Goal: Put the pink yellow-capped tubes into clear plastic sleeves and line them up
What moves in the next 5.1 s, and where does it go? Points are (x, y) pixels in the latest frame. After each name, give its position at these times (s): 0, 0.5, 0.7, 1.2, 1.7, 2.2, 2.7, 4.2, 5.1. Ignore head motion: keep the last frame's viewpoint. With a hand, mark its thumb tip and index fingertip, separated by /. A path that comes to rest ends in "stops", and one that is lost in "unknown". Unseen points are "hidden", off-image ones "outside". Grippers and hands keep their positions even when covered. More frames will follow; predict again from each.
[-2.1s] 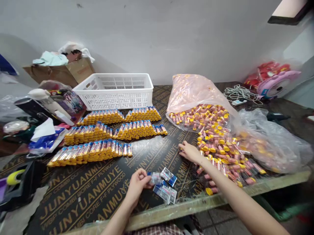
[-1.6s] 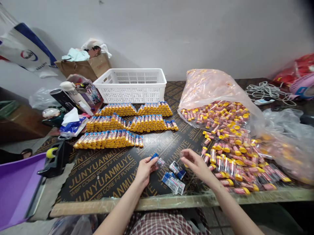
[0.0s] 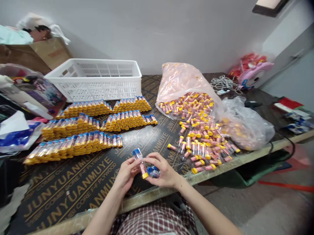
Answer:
pink yellow-capped tube: (143, 169) (141, 181) (140, 183) (140, 183) (108, 152) (118, 143) (114, 148) stops
pink yellow-capped tube: hidden hidden hidden hidden hidden hidden hidden (142, 162) (136, 173)
clear blue-topped plastic sleeve: (139, 159) (144, 175) (143, 175) (143, 176) hidden hidden hidden hidden hidden
clear blue-topped plastic sleeve: hidden hidden hidden hidden hidden hidden (151, 181) (128, 164) (136, 168)
left hand: (182, 158)/(181, 157) (189, 161)/(192, 163) (189, 161)/(192, 161) (189, 162)/(191, 162) (173, 138)/(170, 139) (167, 136)/(163, 131) (193, 173)/(188, 173) (172, 149)/(173, 152) (184, 157)/(185, 156)
right hand: (189, 176)/(183, 160) (196, 176)/(185, 153) (196, 176)/(185, 154) (195, 177)/(187, 153) (193, 158)/(192, 137) (205, 123)/(204, 119) (222, 122)/(221, 122) (196, 159)/(193, 152) (191, 166)/(187, 148)

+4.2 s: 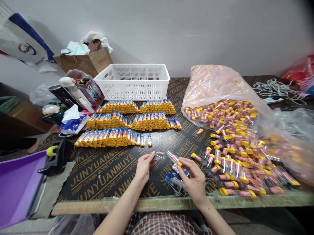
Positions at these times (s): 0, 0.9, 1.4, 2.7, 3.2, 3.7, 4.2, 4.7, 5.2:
pink yellow-capped tube: (174, 159) (168, 167) (172, 172) (175, 117) (177, 125) stops
pink yellow-capped tube: (199, 133) (199, 133) (199, 133) (199, 133) (198, 135) (172, 160) (160, 169) (165, 178) (167, 179)
clear blue-topped plastic sleeve: (158, 156) (165, 162) (170, 167) hidden hidden hidden hidden hidden hidden
clear blue-topped plastic sleeve: hidden hidden hidden hidden (172, 180) (153, 160) (151, 162) (164, 169) (166, 171)
left hand: (196, 151)/(196, 154) (208, 162)/(208, 162) (213, 168)/(214, 169) (211, 180)/(208, 178) (209, 173)/(207, 173) (194, 153)/(193, 154) (191, 151)/(192, 155) (208, 166)/(209, 167) (210, 169)/(211, 170)
right hand: (220, 167)/(218, 160) (213, 173)/(212, 154) (216, 181)/(210, 157) (213, 124)/(209, 112) (238, 133)/(235, 131) (217, 162)/(216, 155) (212, 173)/(206, 164) (212, 179)/(208, 157) (213, 184)/(208, 158)

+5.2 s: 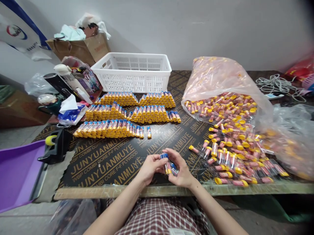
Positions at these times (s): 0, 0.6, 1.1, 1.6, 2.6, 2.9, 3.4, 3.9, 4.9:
pink yellow-capped tube: (167, 166) (144, 130) (149, 130) stops
pink yellow-capped tube: (195, 150) (195, 150) (195, 150) (190, 144) (174, 152) (172, 154) (165, 158) (169, 166) (174, 109)
clear blue-topped plastic sleeve: hidden hidden hidden (171, 165) (156, 148) (156, 149) (157, 150) (167, 159) hidden
left hand: (208, 158)/(209, 160) (193, 152)/(192, 153) (193, 153)/(193, 154) (209, 170)/(205, 169) (198, 149)/(195, 148) (194, 145)/(194, 149) (201, 149)/(199, 146) (212, 162)/(213, 161) (209, 171)/(205, 168)
right hand: (211, 173)/(207, 149) (188, 135)/(185, 120) (188, 137)/(191, 120) (228, 146)/(227, 139) (221, 160)/(218, 153) (218, 162)/(215, 153) (213, 164)/(208, 154) (214, 173)/(208, 149) (214, 117)/(212, 102)

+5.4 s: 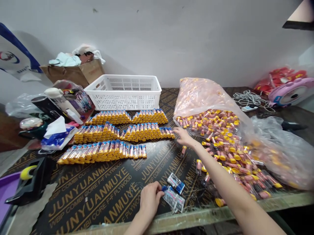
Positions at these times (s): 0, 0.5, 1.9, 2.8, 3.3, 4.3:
pink yellow-capped tube: (184, 151) (175, 167) (159, 206) (163, 196) (165, 184) hidden
clear blue-topped plastic sleeve: (166, 192) (151, 176) (159, 188) (161, 186) (161, 182) hidden
left hand: (201, 192)/(201, 194) (196, 175)/(192, 171) (207, 182)/(208, 181) (206, 180)/(207, 181) (204, 176)/(205, 180) (202, 189)/(202, 193)
right hand: (217, 139)/(210, 132) (219, 162)/(218, 156) (211, 196)/(202, 170) (209, 196)/(203, 169) (209, 194)/(201, 168) (223, 139)/(221, 128)

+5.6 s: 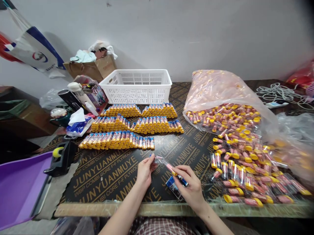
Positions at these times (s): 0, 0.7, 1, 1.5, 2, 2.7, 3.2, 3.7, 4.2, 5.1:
pink yellow-capped tube: (169, 167) (170, 169) (165, 172) (168, 177) (172, 178) (180, 123) (182, 119) hidden hidden hidden
pink yellow-capped tube: hidden hidden hidden hidden hidden hidden hidden (212, 137) (174, 162) (168, 180)
clear blue-topped plastic sleeve: (158, 161) (154, 163) (155, 164) (167, 170) (170, 172) hidden hidden hidden hidden hidden
clear blue-topped plastic sleeve: hidden hidden hidden hidden hidden (175, 179) (179, 170) (171, 166) (158, 161) (165, 169)
left hand: (195, 154)/(195, 158) (190, 152)/(192, 159) (191, 152)/(193, 160) (210, 167)/(208, 164) (215, 172)/(214, 169) (215, 184)/(209, 180) (207, 178)/(208, 181) (210, 170)/(203, 168) (196, 156)/(196, 159) (212, 171)/(211, 168)
right hand: (217, 175)/(212, 166) (217, 178)/(212, 167) (213, 183)/(206, 173) (215, 183)/(209, 160) (217, 187)/(211, 161) (219, 130)/(216, 115) (222, 128)/(221, 115) (254, 143)/(256, 141) (223, 164)/(216, 158) (215, 186)/(205, 161)

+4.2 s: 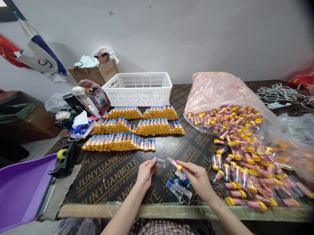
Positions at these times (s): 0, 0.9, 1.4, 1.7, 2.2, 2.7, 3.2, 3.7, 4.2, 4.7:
pink yellow-capped tube: (175, 164) (169, 181) (173, 178) (173, 177) (173, 176) (180, 132) (178, 121) hidden hidden hidden
pink yellow-capped tube: hidden hidden hidden hidden hidden hidden hidden (212, 134) (181, 159) (172, 167)
clear blue-topped plastic sleeve: (160, 163) (167, 171) (171, 171) (172, 171) (172, 170) hidden hidden hidden hidden hidden
clear blue-topped plastic sleeve: hidden hidden hidden hidden hidden (175, 179) (179, 175) (167, 160) (159, 163) (162, 162)
left hand: (197, 158)/(197, 160) (213, 172)/(212, 170) (216, 173)/(216, 177) (216, 174)/(217, 178) (216, 172)/(217, 178) (216, 179)/(212, 178) (209, 185)/(209, 184) (206, 165)/(204, 167) (199, 157)/(200, 164) (197, 156)/(200, 159)
right hand: (223, 166)/(217, 160) (216, 188)/(206, 163) (218, 187)/(210, 160) (217, 186)/(212, 160) (216, 185)/(212, 158) (220, 141)/(217, 124) (216, 127)/(213, 114) (253, 139)/(251, 135) (225, 166)/(222, 159) (219, 173)/(214, 166)

